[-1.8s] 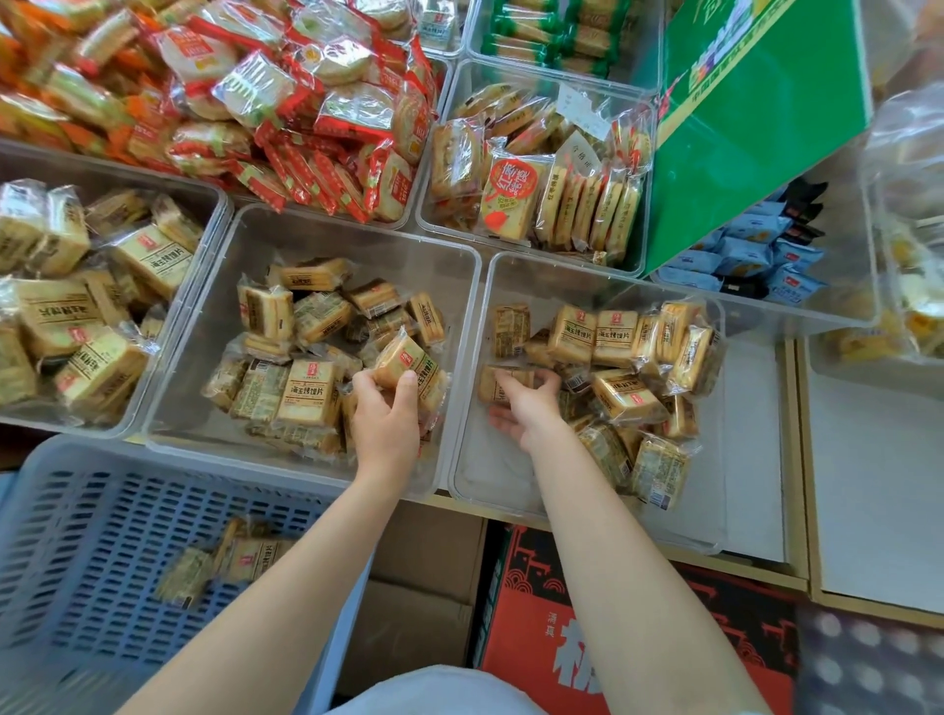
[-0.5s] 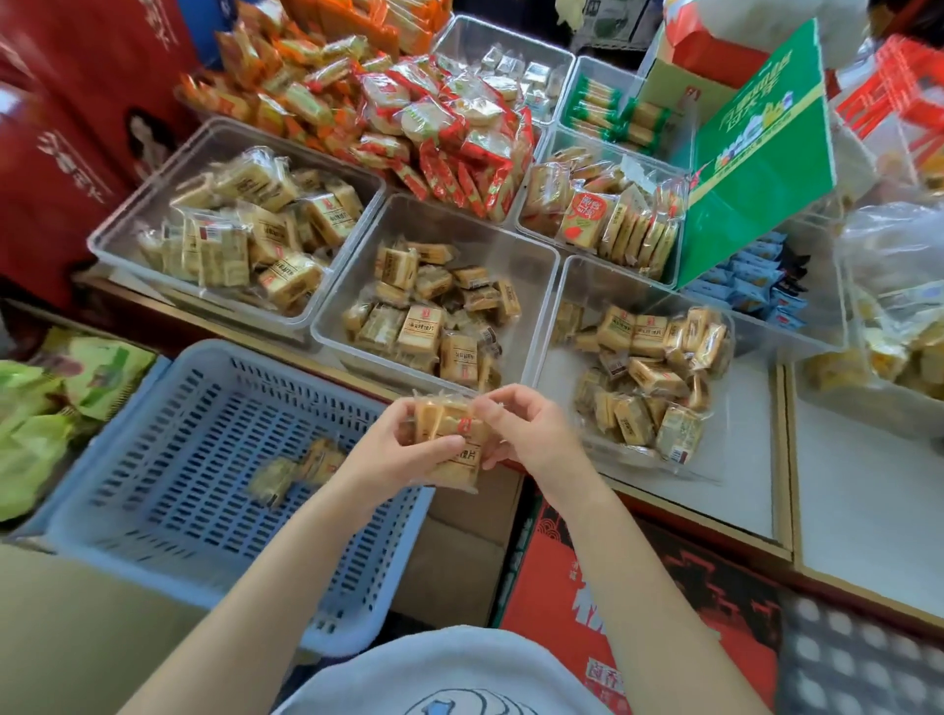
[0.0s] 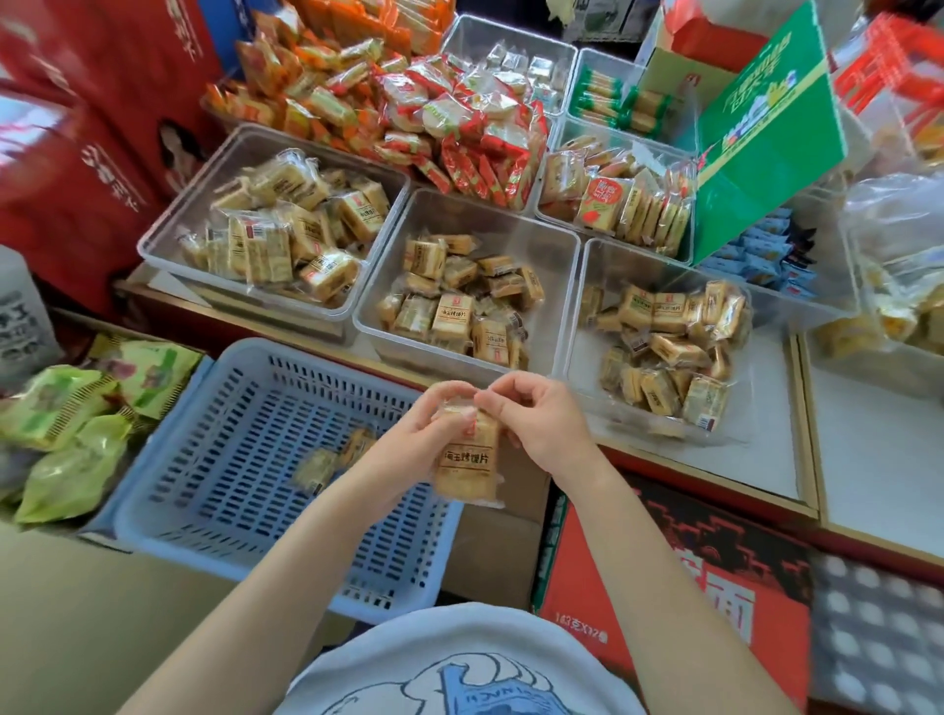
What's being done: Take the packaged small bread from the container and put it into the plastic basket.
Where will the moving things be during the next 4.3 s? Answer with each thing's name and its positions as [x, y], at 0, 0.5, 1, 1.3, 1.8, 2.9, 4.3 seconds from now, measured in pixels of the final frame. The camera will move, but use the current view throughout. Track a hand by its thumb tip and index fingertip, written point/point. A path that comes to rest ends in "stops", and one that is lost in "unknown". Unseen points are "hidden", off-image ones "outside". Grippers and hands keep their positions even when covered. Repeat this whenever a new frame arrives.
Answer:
small wrapped bread packet: [464, 396] [447, 396] [431, 382] hidden hidden [425, 366] [424, 416]
small wrapped bread packet: [466, 456] [464, 457] [449, 400] [427, 371] [438, 375] hidden [487, 429]
left hand: [472, 410]/[480, 392] [448, 394]/[464, 410] [449, 381]/[453, 378] [427, 353]/[442, 362] [445, 385]/[456, 375] [449, 391]/[436, 380] [440, 360]/[423, 380]
right hand: [479, 393]/[483, 407] [476, 393]/[479, 412] [485, 359]/[493, 368] [454, 378]/[460, 399] [478, 373]/[473, 389] [465, 386]/[482, 366] [456, 374]/[471, 385]

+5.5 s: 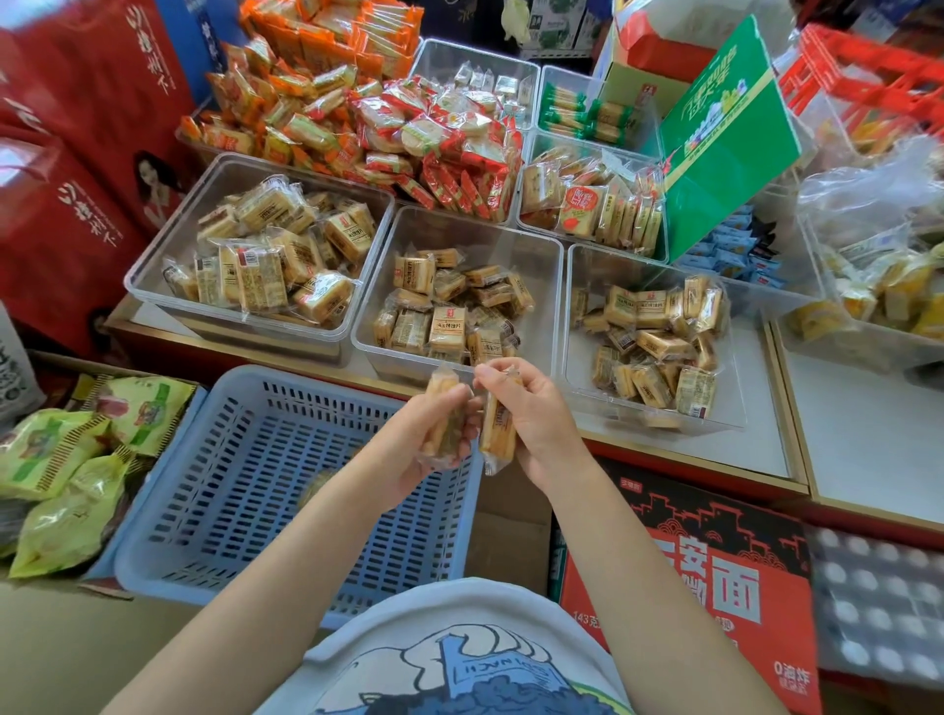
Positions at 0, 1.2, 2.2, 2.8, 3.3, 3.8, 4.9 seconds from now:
small wrapped bread packet: [445, 419] [468, 312] [495, 322] stops
small wrapped bread packet: [499, 427] [510, 317] [529, 334] stops
small wrapped bread packet: [695, 391] [695, 391] [697, 376] [649, 372] [609, 362] [608, 359] [557, 426]
small wrapped bread packet: [652, 385] [652, 385] [652, 385] [651, 382] [650, 380] [637, 379] [613, 431]
left hand: [476, 381]/[483, 412] [486, 314]/[462, 286] [656, 380]/[618, 346] [676, 378]/[643, 364] [631, 363]/[608, 365] [630, 357]/[607, 361] [575, 383]/[578, 381]
right hand: [477, 369]/[476, 375] [521, 305]/[532, 296] [689, 365]/[709, 347] [677, 368]/[677, 357] [651, 380]/[673, 373] [630, 379]/[646, 364] [605, 386]/[604, 391]

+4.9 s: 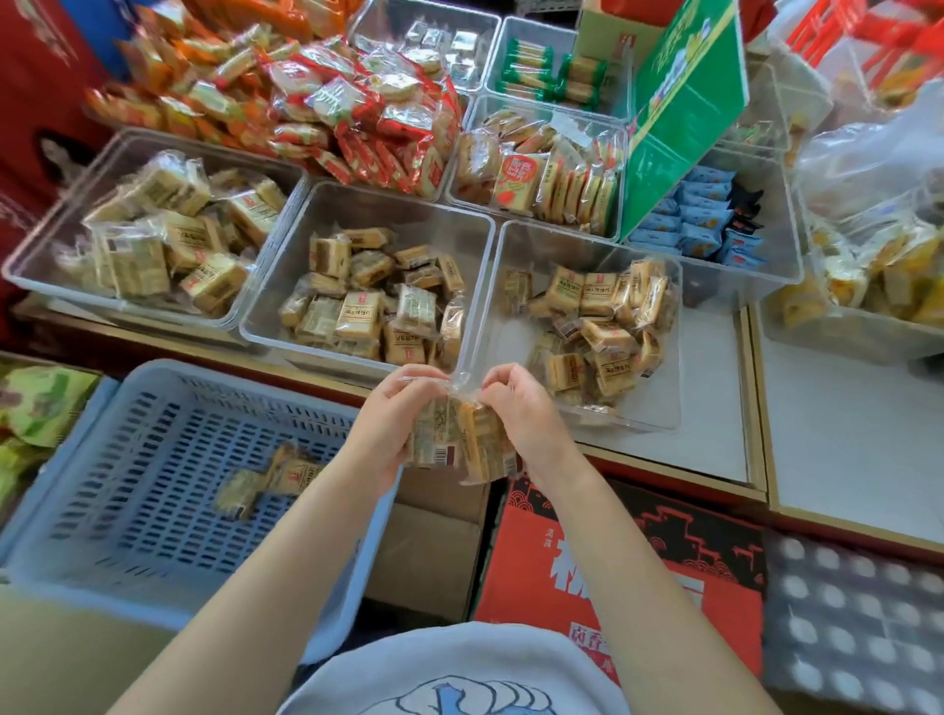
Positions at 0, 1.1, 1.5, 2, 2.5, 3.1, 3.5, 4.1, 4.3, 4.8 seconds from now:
small wrapped bread packet: [434, 431] [137, 512] [114, 453] [97, 487] [126, 464] [182, 501] [187, 474] [227, 407] [257, 406] [362, 393]
small wrapped bread packet: [484, 439] [259, 501] [245, 523] [238, 533] [212, 543] [199, 461] [185, 446] [244, 447] [271, 450] [365, 444]
left hand: [448, 384]/[453, 381] [199, 450]/[220, 442] [144, 428]/[154, 421] [123, 463]/[161, 427] [174, 425]/[226, 454] [196, 490]/[237, 431] [185, 460]/[219, 413] [232, 414]/[247, 406] [257, 416]/[270, 400] [364, 404]/[357, 392]
right hand: [481, 387]/[480, 393] [236, 430]/[233, 439] [205, 443]/[219, 448] [205, 459]/[203, 463] [163, 474]/[154, 482] [218, 392]/[241, 418] [248, 403]/[242, 413] [256, 425]/[270, 446] [285, 422]/[289, 438] [403, 407]/[397, 416]

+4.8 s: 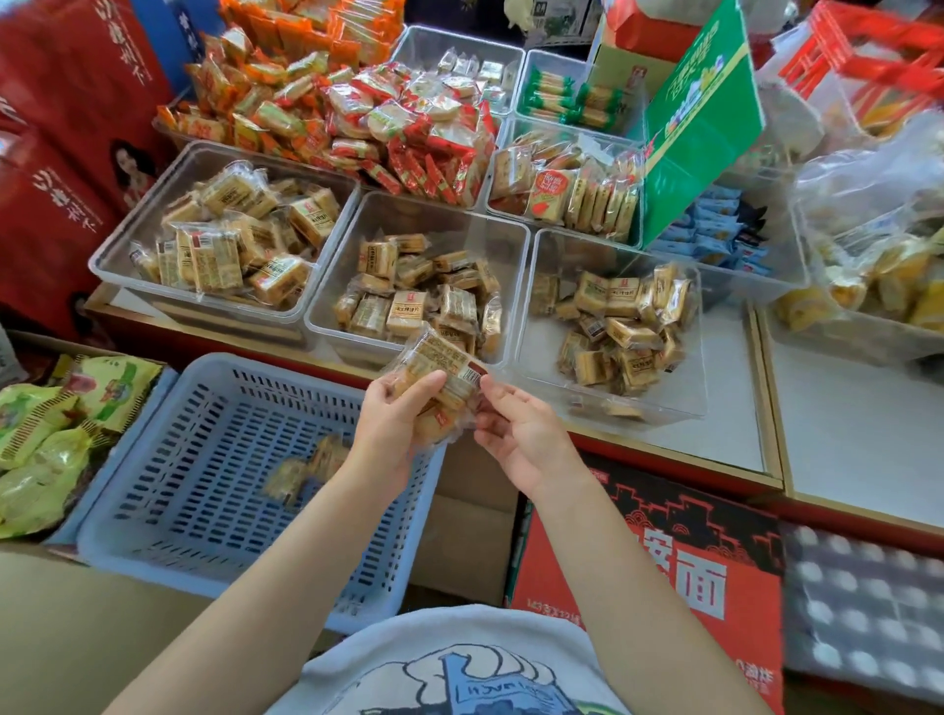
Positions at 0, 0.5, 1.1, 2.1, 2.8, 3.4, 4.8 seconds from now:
small wrapped bread packet: [443, 367] [470, 361] [474, 377] [397, 342] [368, 306] stops
small wrapped bread packet: [434, 419] [457, 414] [441, 369] [471, 324] [429, 280] stops
small wrapped bread packet: [622, 296] [622, 296] [622, 296] [622, 296] [622, 296] [622, 296] [582, 340]
left hand: [449, 375]/[425, 373] [485, 368]/[447, 373] [480, 370]/[443, 347] [375, 306]/[408, 316] [406, 318]/[392, 296] [566, 323]/[536, 287] [609, 316]/[602, 323]
right hand: [477, 381]/[471, 389] [517, 372]/[520, 385] [487, 348]/[491, 345] [472, 285]/[451, 306] [422, 323]/[429, 302] [619, 302]/[623, 299] [662, 304]/[686, 291]

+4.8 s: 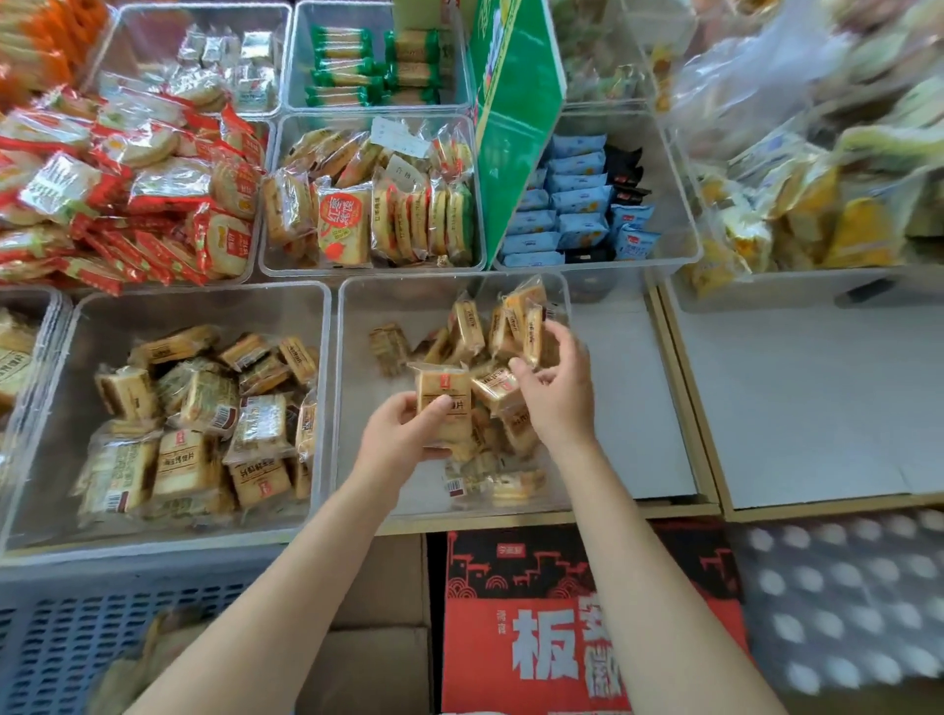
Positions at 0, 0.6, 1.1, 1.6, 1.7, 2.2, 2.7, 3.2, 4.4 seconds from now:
small wrapped bread packet: [444, 405] [435, 427] [388, 440] [251, 550] [215, 573] [53, 707] outside outside outside
small wrapped bread packet: [531, 330] [514, 336] [441, 408] [292, 548] [238, 611] outside outside outside outside
left hand: [445, 399]/[443, 405] [437, 421]/[436, 428] [388, 448]/[378, 438] [231, 544]/[246, 529] [207, 594]/[228, 554] outside/[35, 706] outside outside outside
right hand: [515, 357]/[544, 324] [509, 353]/[530, 325] [447, 408]/[439, 419] [324, 542]/[293, 530] [260, 590]/[230, 579] [82, 708]/[83, 703] [86, 711]/outside outside [64, 691]/[54, 709]

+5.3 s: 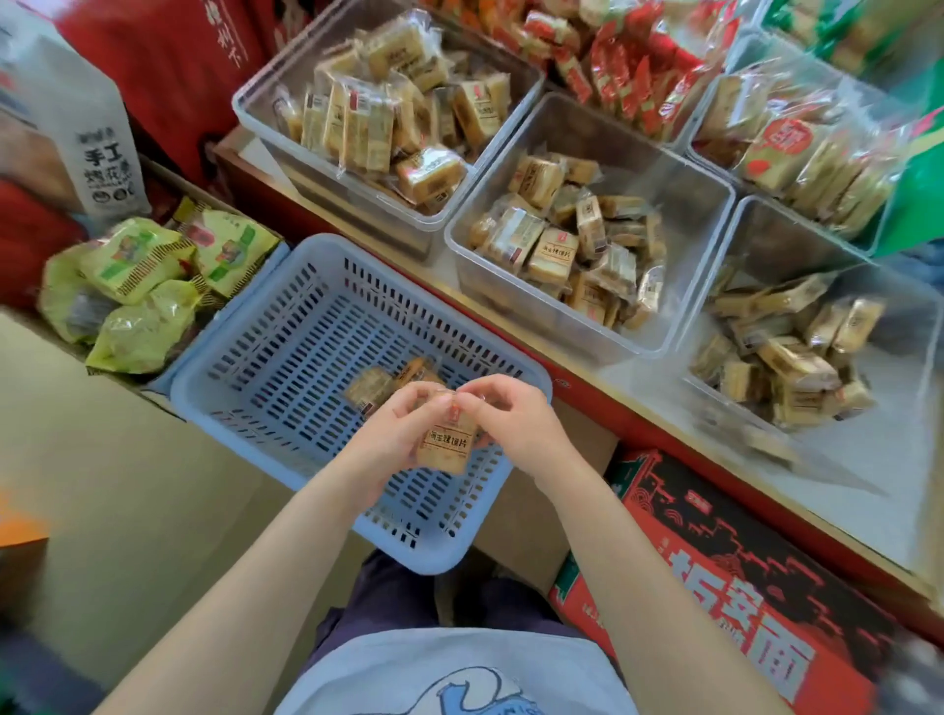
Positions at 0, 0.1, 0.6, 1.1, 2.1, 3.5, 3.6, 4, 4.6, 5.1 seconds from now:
small wrapped bread packet: [412, 380] [416, 382] [430, 392] stops
small wrapped bread packet: [447, 439] [468, 443] [632, 505] [692, 411] [761, 449] [625, 264] stops
small wrapped bread packet: [798, 364] [798, 364] [798, 364] [798, 364] [798, 364] [798, 364] [798, 364] [791, 364] [746, 334] [712, 345]
left hand: [451, 396]/[454, 400] [481, 401]/[481, 398] [675, 483]/[674, 484] [671, 417]/[687, 410] [822, 452]/[849, 406] [647, 305]/[614, 253] [708, 327]/[683, 269] [766, 360]/[723, 305] [767, 347]/[719, 331] [729, 352]/[691, 346]
right hand: [458, 391]/[455, 396] [493, 403]/[495, 406] [713, 462]/[714, 487] [796, 491]/[781, 480] [870, 451]/[879, 465] [692, 286]/[685, 281] [764, 303]/[758, 297] [784, 372]/[799, 355] [827, 351]/[818, 340] [762, 373]/[753, 349]

